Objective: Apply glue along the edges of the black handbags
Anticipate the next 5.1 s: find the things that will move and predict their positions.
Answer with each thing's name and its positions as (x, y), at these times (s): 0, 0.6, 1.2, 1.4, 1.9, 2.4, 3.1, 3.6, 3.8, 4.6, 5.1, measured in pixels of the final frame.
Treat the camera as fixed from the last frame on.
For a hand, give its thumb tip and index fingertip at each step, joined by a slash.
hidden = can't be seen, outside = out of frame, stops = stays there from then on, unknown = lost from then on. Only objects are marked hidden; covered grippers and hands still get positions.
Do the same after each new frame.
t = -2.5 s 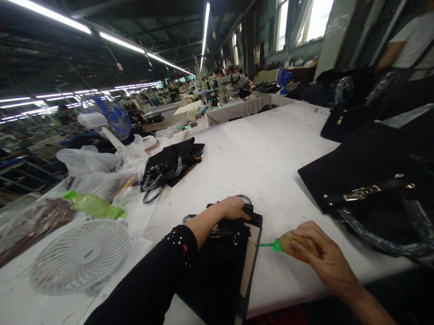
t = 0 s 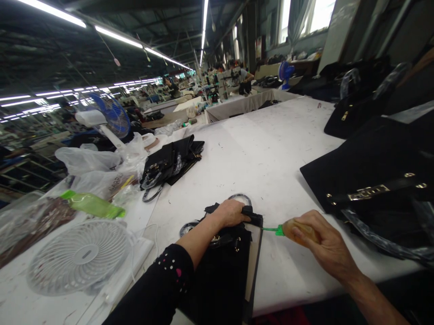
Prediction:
amber glue bottle with green nozzle: (298, 232) (294, 229) (298, 247) (297, 248) (298, 252) (299, 272) (300, 278) (300, 303) (300, 277) (301, 311) (299, 320)
right hand: (295, 229)/(293, 225) (292, 226)/(289, 223) (294, 241)/(291, 237) (296, 246)/(292, 240) (298, 257)/(292, 250) (296, 266)/(290, 259) (300, 289)/(291, 279) (302, 299)/(291, 288) (301, 284)/(293, 273) (301, 309)/(294, 300) (298, 314)/(291, 312)

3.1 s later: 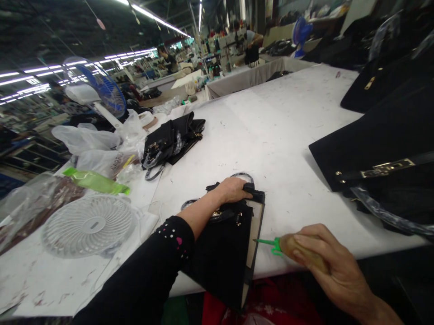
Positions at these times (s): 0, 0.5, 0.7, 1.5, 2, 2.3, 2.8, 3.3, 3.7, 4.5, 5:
black handbag with plastic-wrapped handles: (222, 245) (223, 246) (222, 246) (221, 245) (221, 244) (222, 244) (221, 244) (220, 243) (217, 242) (223, 193) (221, 198)
amber glue bottle with green nozzle: (300, 250) (298, 271) (300, 249) (298, 278) (296, 285) (297, 285) (299, 276) (299, 235) (299, 254) (336, 234) (287, 196)
left hand: (251, 197)/(247, 196) (251, 197)/(247, 196) (251, 197)/(247, 196) (251, 196)/(247, 196) (251, 196)/(247, 196) (251, 197)/(247, 196) (251, 197)/(246, 196) (250, 197)/(245, 196) (250, 198)/(245, 196) (225, 174)/(221, 171) (231, 181)/(228, 181)
right hand: (299, 259)/(291, 251) (300, 268)/(291, 258) (300, 255)/(293, 245) (299, 276)/(293, 269) (295, 280)/(289, 278) (295, 281)/(289, 281) (300, 273)/(294, 266) (298, 231)/(296, 227) (299, 246)/(296, 242) (339, 228)/(337, 221) (284, 196)/(283, 191)

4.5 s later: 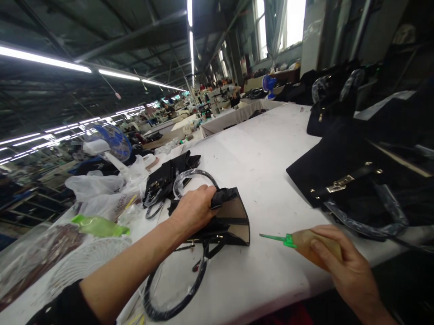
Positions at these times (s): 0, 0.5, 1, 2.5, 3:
black handbag with plastic-wrapped handles: (216, 221) (214, 226) (213, 233) (211, 245) (213, 247)
amber glue bottle with green nozzle: (313, 247) (272, 218) (271, 224) (270, 225) (275, 226)
left hand: (216, 203)/(212, 202) (222, 209)/(220, 210) (221, 216)/(218, 217) (216, 229)/(216, 230) (217, 239)/(220, 235)
right hand: (314, 241)/(312, 234) (270, 218)/(268, 213) (268, 220)/(267, 219) (268, 224)/(264, 224) (272, 225)/(270, 221)

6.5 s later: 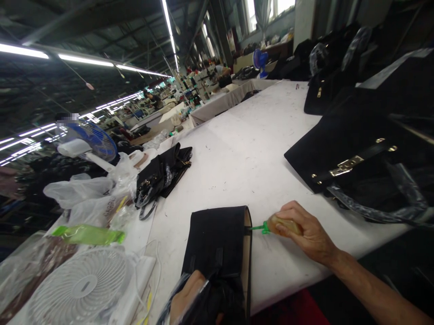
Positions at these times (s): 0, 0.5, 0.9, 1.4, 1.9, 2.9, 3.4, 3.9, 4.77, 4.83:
amber glue bottle with green nozzle: (282, 227) (280, 233) (286, 254) (286, 245) (284, 248) (288, 282) (288, 280) (289, 288) stops
right hand: (279, 226)/(275, 221) (277, 231)/(273, 228) (282, 248)/(277, 245) (284, 246)/(278, 239) (285, 251)/(280, 243) (289, 281)/(276, 271) (293, 290)/(276, 279) (297, 299)/(280, 290) (298, 302)/(278, 291) (296, 303)/(279, 294)

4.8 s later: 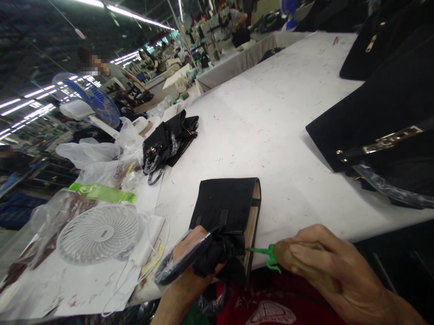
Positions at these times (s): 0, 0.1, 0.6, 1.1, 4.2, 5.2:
black handbag with plastic-wrapped handles: (224, 221) (226, 222) (204, 221) (192, 221) (215, 211) (187, 201)
amber glue bottle with green nozzle: (300, 257) (300, 255) (319, 234) (332, 198) (210, 191) (228, 174)
left hand: (217, 248)/(210, 257) (218, 249)/(211, 257) (172, 213)/(172, 210) (188, 199)/(186, 206) (214, 209)/(211, 198) (189, 198)/(171, 185)
right hand: (304, 269)/(292, 260) (302, 269)/(291, 261) (315, 219)/(304, 219) (334, 189)/(320, 177) (205, 172)/(205, 178) (229, 155)/(218, 153)

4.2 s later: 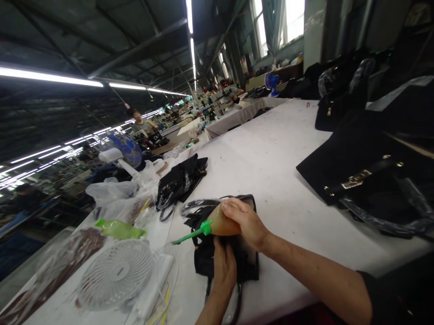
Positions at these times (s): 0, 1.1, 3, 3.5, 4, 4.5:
black handbag with plastic-wrapped handles: (227, 242) (207, 230) hidden (235, 274) stops
amber glue bottle with green nozzle: (225, 220) (238, 206) (313, 239) (303, 229) stops
left hand: (225, 242)/(222, 232) (206, 229)/(192, 217) unknown
right hand: (222, 205)/(221, 210) (238, 192)/(230, 191) (313, 227)/(321, 209) (300, 226)/(301, 220) (297, 225)/(295, 221) (297, 227)/(292, 221)

